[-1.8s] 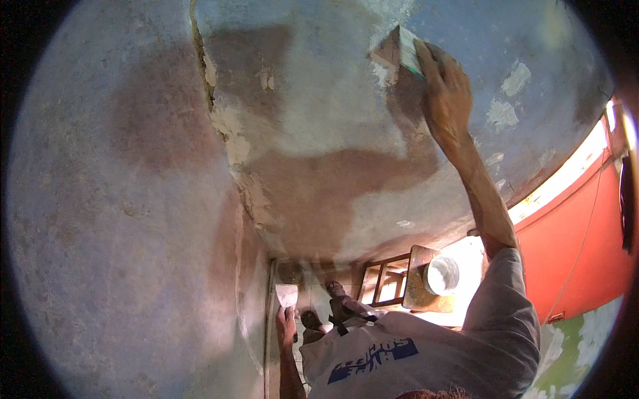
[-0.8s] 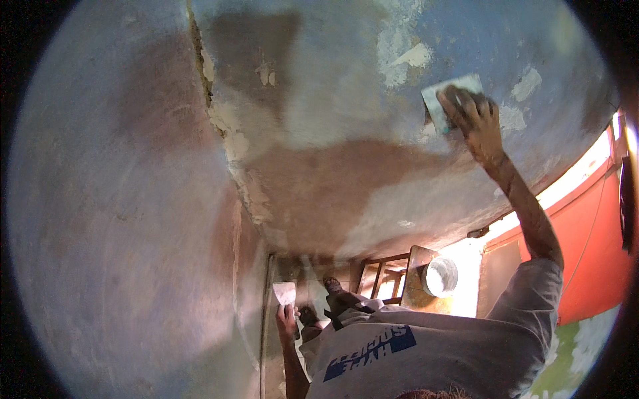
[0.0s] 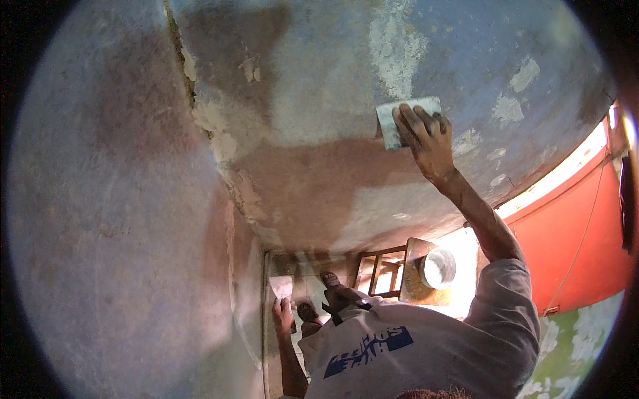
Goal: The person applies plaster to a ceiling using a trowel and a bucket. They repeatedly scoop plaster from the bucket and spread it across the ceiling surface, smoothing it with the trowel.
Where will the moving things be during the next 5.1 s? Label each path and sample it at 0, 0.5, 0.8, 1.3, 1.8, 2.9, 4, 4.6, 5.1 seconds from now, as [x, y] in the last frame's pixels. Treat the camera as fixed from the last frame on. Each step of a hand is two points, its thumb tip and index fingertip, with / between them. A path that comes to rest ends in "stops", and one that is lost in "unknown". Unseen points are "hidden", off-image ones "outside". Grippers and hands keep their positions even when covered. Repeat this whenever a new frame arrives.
rectangular metal plastering blade: [407, 121] [424, 72] [379, 197] [383, 149] [453, 176] [431, 177] [392, 179] [354, 214] [341, 271]
putty knife with green handle: [282, 291] [281, 291] [276, 295] [278, 292] [270, 309] [275, 311] [275, 304] [284, 295] [297, 294]
left hand: [285, 299]/[289, 299] [285, 298]/[284, 296] [281, 303]/[282, 302] [283, 300]/[285, 300] [274, 318]/[277, 315] [278, 317]/[282, 315] [277, 313]/[277, 316] [285, 307]/[287, 307] [294, 291]/[297, 292]
right hand: [411, 135]/[398, 113] [430, 102]/[420, 70] [392, 196]/[376, 183] [386, 161]/[394, 148] [448, 179]/[451, 186] [427, 188]/[427, 169] [391, 192]/[392, 174] [355, 222]/[349, 215] [349, 264]/[340, 264]

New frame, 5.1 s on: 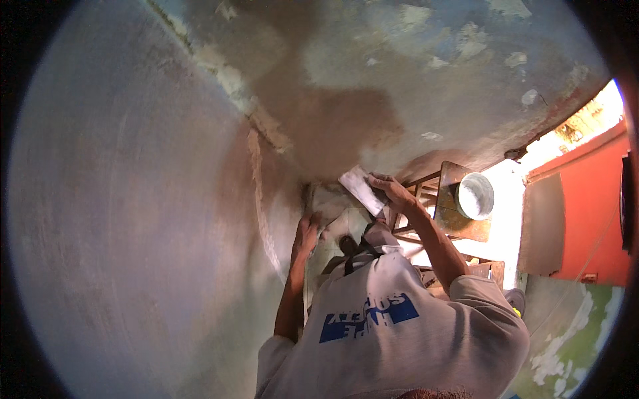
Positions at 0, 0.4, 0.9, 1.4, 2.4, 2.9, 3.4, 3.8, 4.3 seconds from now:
rectangular metal plastering blade: [362, 190] [362, 172] [360, 188] [340, 167] [302, 171] [310, 158] [305, 162] [305, 164] [303, 174]
putty knife with green handle: [321, 217] [340, 207] [326, 208] [320, 198] [363, 170] [315, 187] [312, 193] [311, 193] [342, 151]
left hand: [317, 214]/[322, 216] [328, 210]/[331, 216] [315, 209]/[322, 212] [322, 199]/[317, 196] [303, 187]/[304, 177] [311, 191]/[312, 180] [306, 191]/[306, 179] stops
right hand: [369, 181]/[363, 183] [367, 172]/[367, 169] [366, 188]/[361, 183] [352, 176]/[347, 178] [365, 171]/[359, 180] [329, 190]/[325, 200] [327, 192]/[323, 203] [328, 191]/[322, 199] [342, 157]/[331, 166]

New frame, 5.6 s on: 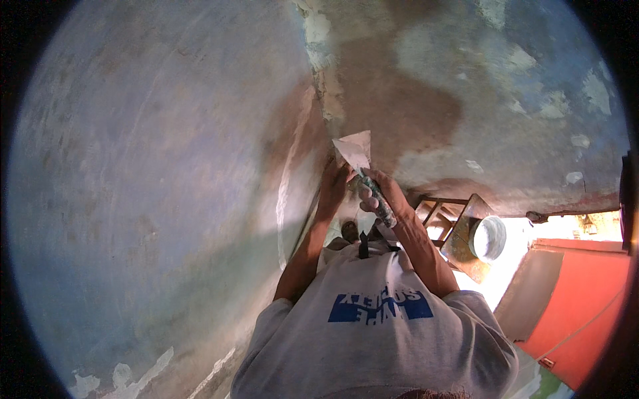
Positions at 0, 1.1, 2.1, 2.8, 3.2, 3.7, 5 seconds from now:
rectangular metal plastering blade: [358, 146] [355, 145] [345, 154] [348, 141] [337, 152] [374, 140] [356, 150]
putty knife with green handle: [359, 168] [356, 172] [379, 149] [355, 158] [371, 142] [348, 143] [344, 130]
left hand: [352, 167]/[355, 159] [344, 166]/[347, 156] [342, 169]/[342, 156] [349, 158]/[345, 152] [336, 157]/[326, 144] [359, 161]/[360, 158] [348, 168]/[349, 170]
right hand: [366, 173]/[358, 182] [371, 167]/[363, 178] [381, 155]/[375, 163] [370, 175]/[367, 152] [377, 170]/[379, 144] [368, 176]/[381, 153] [374, 145]/[367, 150]

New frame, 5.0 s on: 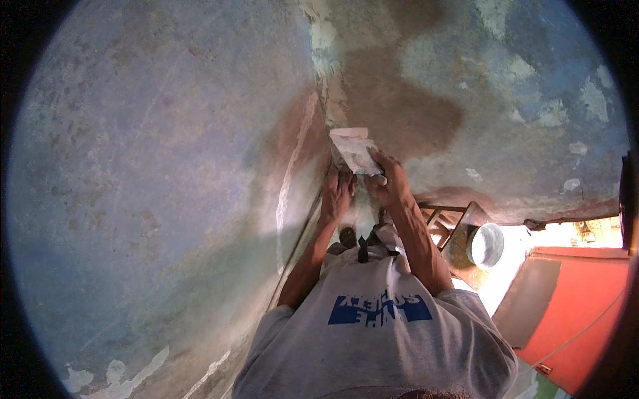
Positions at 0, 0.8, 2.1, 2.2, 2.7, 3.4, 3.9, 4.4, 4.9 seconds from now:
rectangular metal plastering blade: [357, 156] [351, 159] [348, 175] [352, 170] [349, 161] [346, 160] [385, 151] [378, 155] [348, 168]
putty knife with green handle: [345, 136] [346, 139] [348, 148] [350, 144] [346, 148] [347, 148] [342, 156] [351, 160] [340, 142]
left hand: [349, 174]/[349, 175] [344, 171]/[345, 168] [345, 181]/[342, 173] [345, 180]/[342, 172] [339, 181]/[337, 180] [357, 179]/[346, 164] [344, 173]/[343, 178] [347, 173]/[346, 168] [341, 174]/[341, 177]
right hand: [375, 151]/[368, 156] [368, 158]/[362, 161] [372, 158]/[364, 161] [369, 161]/[361, 164] [363, 160]/[356, 162] [360, 163]/[351, 163] [384, 156]/[380, 156] [379, 157]/[378, 159] [369, 159]/[365, 158]

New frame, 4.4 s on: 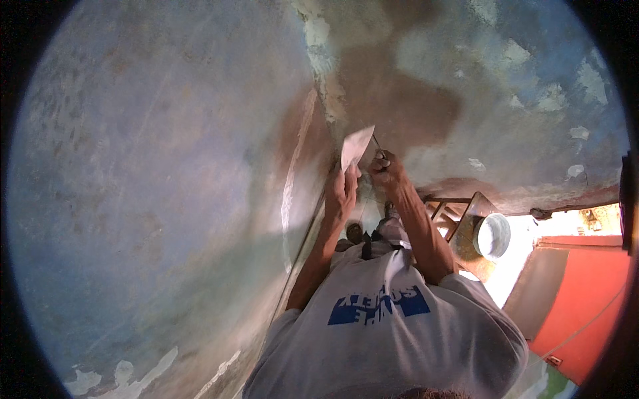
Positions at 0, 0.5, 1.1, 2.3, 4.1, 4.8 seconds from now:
rectangular metal plastering blade: [379, 149] [350, 162] [391, 144] [360, 156] [358, 149] [365, 143]
putty knife with green handle: [352, 154] [341, 137] [339, 147] [337, 144] [358, 134] [342, 142]
right hand: [380, 150]/[380, 152] [370, 152]/[366, 152] [403, 147]/[395, 152] [381, 149]/[374, 151] [375, 146]/[367, 151] [380, 139]/[373, 145]

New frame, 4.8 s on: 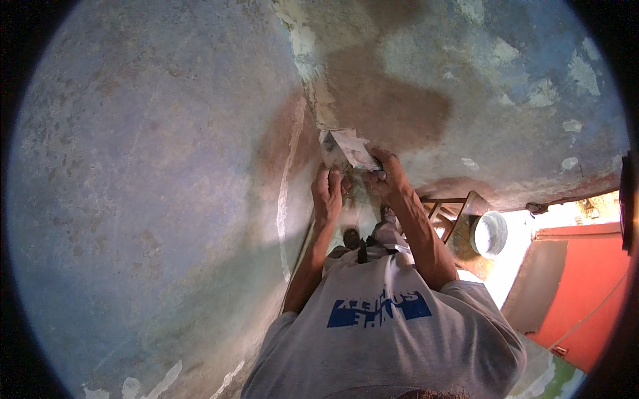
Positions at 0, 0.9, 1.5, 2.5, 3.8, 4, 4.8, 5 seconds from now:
rectangular metal plastering blade: [356, 151] [390, 146] [383, 154] [379, 164] [371, 198] [370, 197] [463, 215] [464, 237]
putty knife with green handle: [332, 151] [346, 164] [348, 176] [337, 186] [343, 200] [340, 199] [332, 207] [337, 209]
left hand: [338, 169]/[338, 169] [339, 168]/[343, 166] [347, 186]/[345, 179] [338, 199]/[333, 189] [351, 213]/[350, 209] [350, 219]/[346, 208] [341, 217]/[342, 214] [342, 219]/[343, 216]
right hand: [371, 146]/[365, 151] [398, 153]/[387, 144] [401, 157]/[403, 156] [389, 172]/[391, 169] [372, 206]/[375, 196] [369, 210]/[370, 194] [470, 220]/[476, 218] [477, 231]/[486, 227]

